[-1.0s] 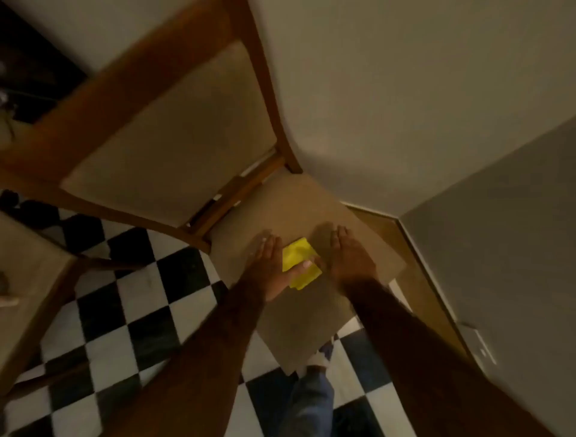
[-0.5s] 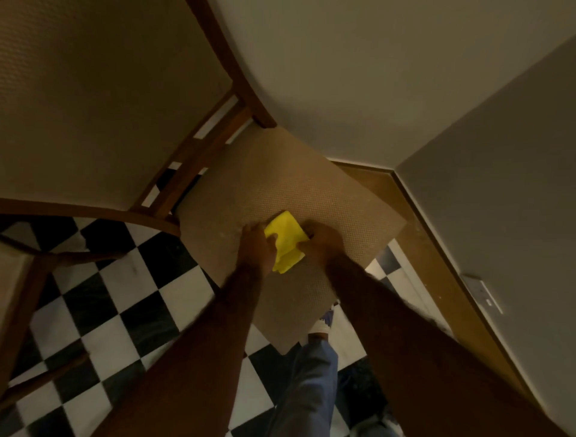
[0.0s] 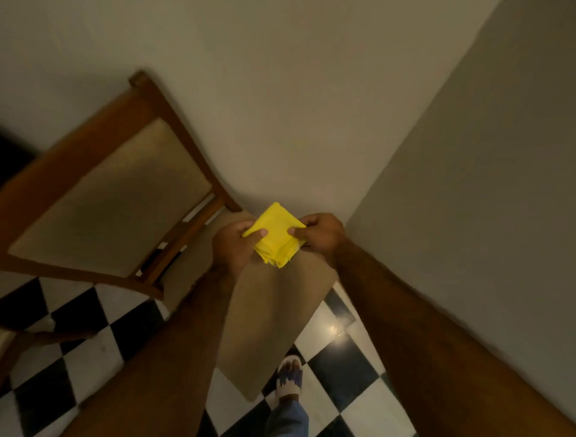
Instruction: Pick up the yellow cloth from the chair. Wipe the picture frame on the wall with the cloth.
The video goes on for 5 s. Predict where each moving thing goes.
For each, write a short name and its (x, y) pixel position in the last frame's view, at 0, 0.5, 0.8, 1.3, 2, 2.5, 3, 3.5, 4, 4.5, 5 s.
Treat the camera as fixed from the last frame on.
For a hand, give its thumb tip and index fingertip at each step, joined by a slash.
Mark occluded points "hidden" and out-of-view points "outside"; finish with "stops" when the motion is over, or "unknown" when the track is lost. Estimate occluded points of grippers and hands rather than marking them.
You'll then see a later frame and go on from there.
folded yellow cloth: (276, 234) outside hidden hidden hidden hidden hidden hidden hidden hidden hidden
left hand: (265, 234)/(256, 230) outside unknown
right hand: (289, 235)/(293, 234) outside unknown

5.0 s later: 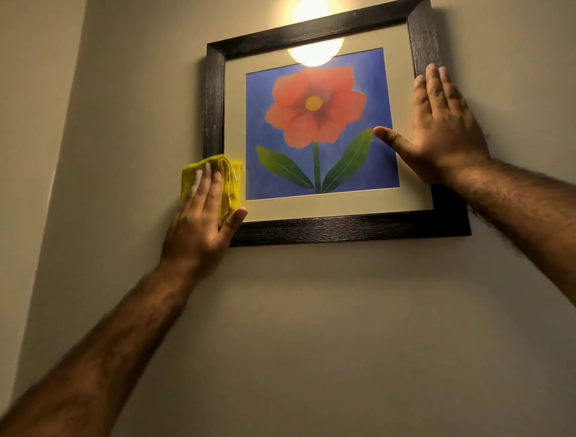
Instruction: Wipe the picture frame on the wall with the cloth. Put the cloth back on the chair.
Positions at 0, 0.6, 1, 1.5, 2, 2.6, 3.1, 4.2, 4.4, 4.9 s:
folded yellow cloth: (213, 185) (218, 94) (215, 161) (215, 152) (213, 159) (213, 169) (207, 166) outside outside hidden
left hand: (241, 210)/(216, 174) (240, 104)/(215, 87) (233, 178)/(215, 152) (235, 163)/(214, 137) (237, 179)/(215, 149) (208, 159)/(188, 133) (198, 156)/(188, 151) outside outside unknown
right hand: (379, 126)/(428, 72) (381, 127)/(430, 73) (380, 126)/(429, 73) (380, 127)/(430, 72) (381, 127)/(429, 74) (382, 126)/(429, 74) (375, 134)/(423, 81) outside outside unknown

